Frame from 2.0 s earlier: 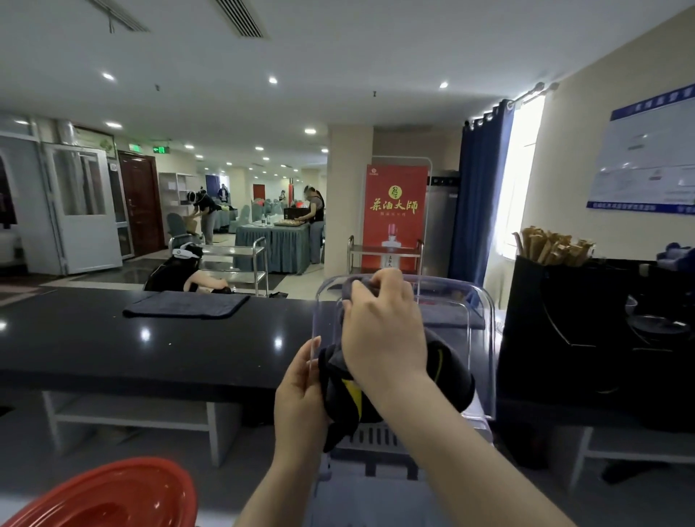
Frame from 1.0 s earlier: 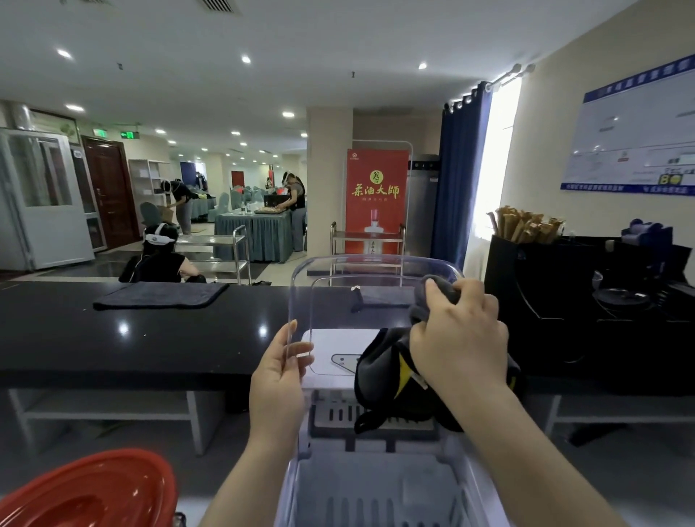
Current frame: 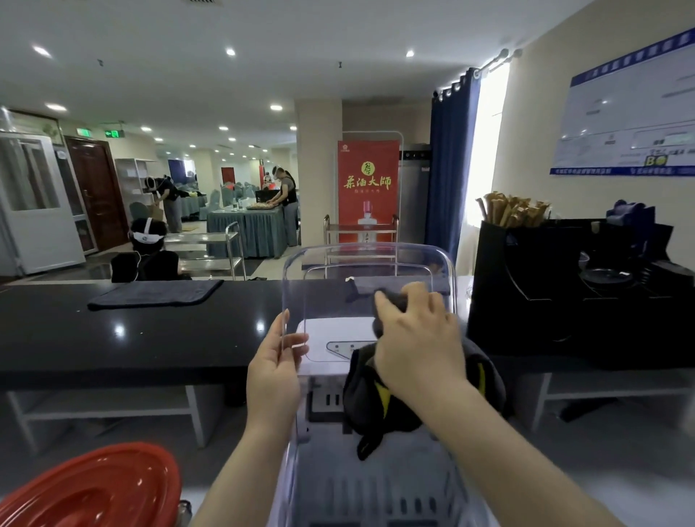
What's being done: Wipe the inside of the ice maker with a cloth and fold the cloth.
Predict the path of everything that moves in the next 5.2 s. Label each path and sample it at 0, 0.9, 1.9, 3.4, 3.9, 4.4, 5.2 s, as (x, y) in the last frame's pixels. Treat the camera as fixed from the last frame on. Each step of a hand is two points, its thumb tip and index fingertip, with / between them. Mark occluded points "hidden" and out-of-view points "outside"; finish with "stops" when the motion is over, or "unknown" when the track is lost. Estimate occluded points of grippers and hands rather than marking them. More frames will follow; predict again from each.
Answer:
gray and yellow cloth: (413, 375) (416, 388) (394, 378) (394, 422) (398, 439) (444, 414) (412, 437)
left hand: (287, 344)/(287, 308) (288, 342)/(284, 307) (288, 349)/(284, 313) (288, 379)/(268, 331) (295, 389)/(296, 329) (295, 391)/(295, 331) (300, 392)/(306, 337)
right hand: (392, 327)/(379, 285) (431, 347)/(421, 315) (336, 357)/(329, 345) (361, 464)/(347, 412) (375, 491)/(336, 457) (393, 482)/(384, 486) (389, 484)/(332, 488)

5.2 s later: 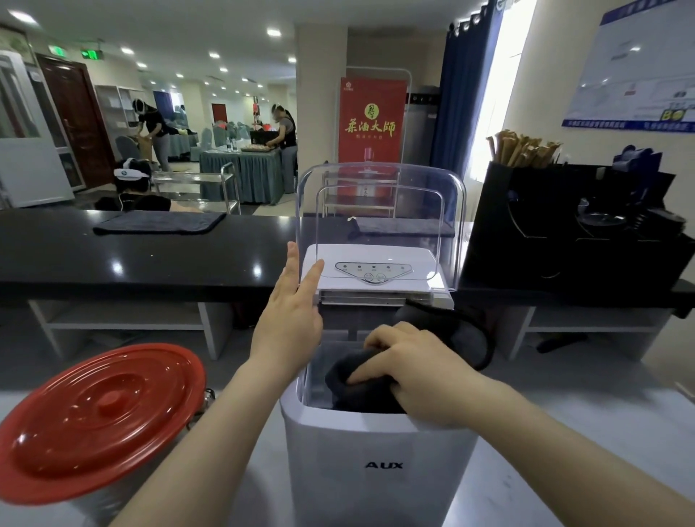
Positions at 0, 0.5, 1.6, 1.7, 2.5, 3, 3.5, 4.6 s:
gray and yellow cloth: (404, 356) (412, 341) (519, 387) (539, 403) (516, 477) stops
clear ice maker lid: (379, 229) (379, 229) (379, 229) (379, 229) (379, 229) (379, 229) (381, 231) (380, 350)
left hand: (312, 300)/(319, 252) (317, 309)/(319, 257) (599, 419)/(594, 351) (609, 429)/(598, 364) (598, 424)/(595, 371) (448, 317)/(465, 271) (330, 298)/(284, 255) (227, 372)/(282, 343)
right hand: (390, 371)/(341, 373) (443, 341)/(412, 304) (600, 399)/(603, 375) (614, 411)/(612, 389) (565, 395)/(560, 371) (494, 296)/(489, 261) (438, 292)/(439, 260) (520, 350)/(453, 331)

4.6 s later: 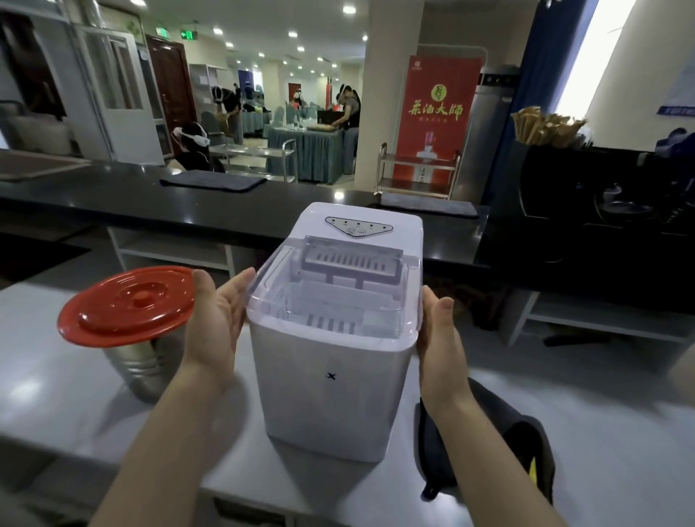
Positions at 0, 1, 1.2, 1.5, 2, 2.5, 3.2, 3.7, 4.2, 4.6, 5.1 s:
gray and yellow cloth: (486, 446) (477, 440) (485, 465) outside outside outside outside outside outside outside outside
left hand: (200, 269)/(258, 268) (267, 422)/(287, 402) (312, 443)/(316, 423) outside/(406, 436) (347, 484)/(367, 498) (254, 518)/(260, 514) (342, 521)/(354, 526) outside outside outside outside
right hand: (439, 292)/(405, 281) (492, 454)/(469, 423) (507, 446)/(487, 446) (497, 452)/(481, 450) outside outside outside outside outside/(569, 525) outside outside

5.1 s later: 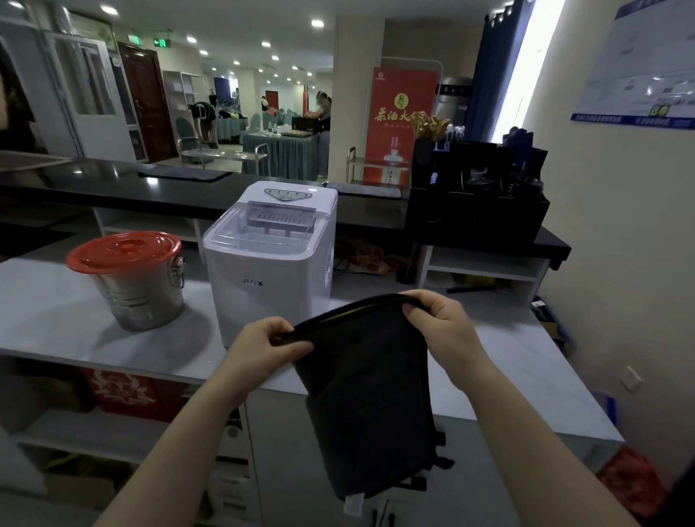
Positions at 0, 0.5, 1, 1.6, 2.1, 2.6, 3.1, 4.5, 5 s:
gray and yellow cloth: (367, 397) (360, 356) (397, 304) (414, 263) (404, 339) (404, 352) (399, 353) (398, 355) (401, 342)
left hand: (310, 347)/(297, 345) (308, 290)/(310, 281) (360, 240)/(359, 238) (379, 252)/(380, 244) (365, 345)/(369, 341) (365, 330)/(365, 334) (361, 324)/(356, 327) (378, 387)/(376, 352) (356, 361)/(368, 345)
right hand: (404, 303)/(388, 301) (418, 281)/(413, 277) (443, 248)/(440, 246) (451, 255)/(449, 250) (456, 363)/(451, 358) (444, 343)/(443, 351) (424, 338)/(428, 342) (414, 395)/(411, 356) (433, 354)/(432, 349)

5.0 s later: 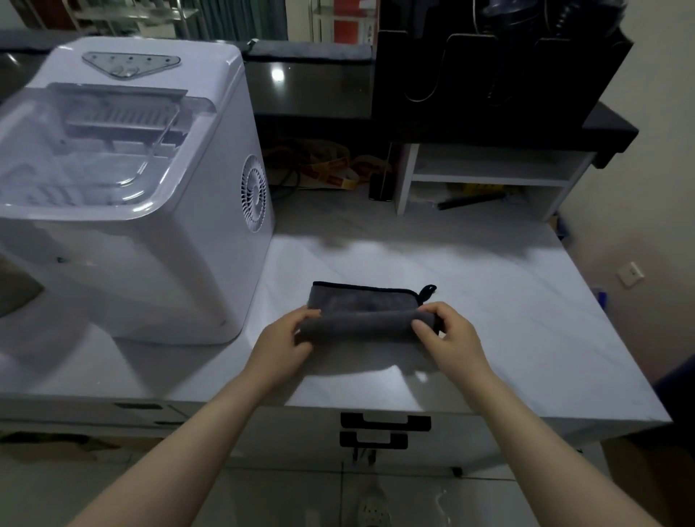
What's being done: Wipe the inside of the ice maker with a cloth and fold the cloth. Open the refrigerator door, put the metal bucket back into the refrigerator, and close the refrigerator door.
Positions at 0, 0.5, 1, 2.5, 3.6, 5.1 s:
gray and yellow cloth: (367, 315) (372, 299) (376, 298) (382, 286) (374, 288) hidden
left hand: (305, 340)/(322, 316) (320, 289)/(318, 296) (319, 288)/(317, 284) (370, 281)/(360, 251) (303, 332)/(300, 293) unknown
right hand: (416, 323)/(415, 319) (416, 279)/(415, 285) (411, 283)/(414, 280) (376, 292)/(388, 262) (344, 301)/(352, 273) unknown

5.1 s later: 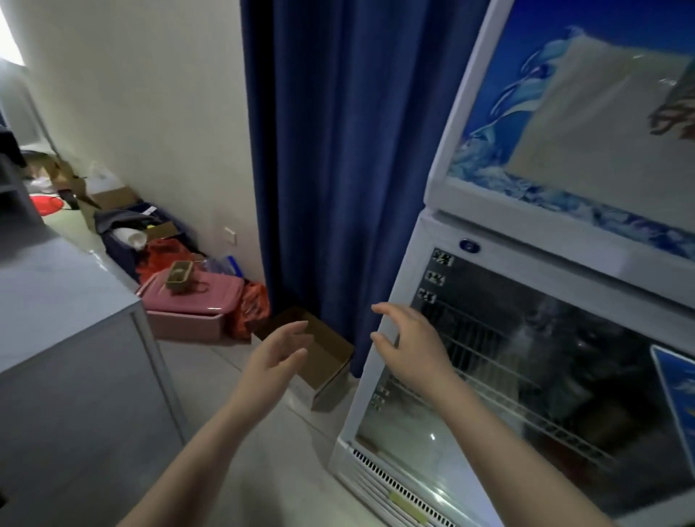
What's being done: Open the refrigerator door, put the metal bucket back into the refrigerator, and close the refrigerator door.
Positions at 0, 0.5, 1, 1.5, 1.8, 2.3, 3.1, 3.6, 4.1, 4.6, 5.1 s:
glass refrigerator door: (532, 397) (532, 397) (541, 390) (549, 403) (541, 416) (531, 474) outside outside outside stops
left hand: (305, 349)/(310, 322) (377, 290)/(371, 259) (400, 287)/(401, 260) (406, 293)/(413, 274) (397, 306)/(398, 294) (383, 400)/(377, 381) outside unknown
right hand: (372, 330)/(370, 304) (414, 256)/(401, 232) (412, 253)/(409, 235) (413, 263)/(407, 238) (392, 279)/(389, 257) (379, 343)/(367, 310) outside unknown

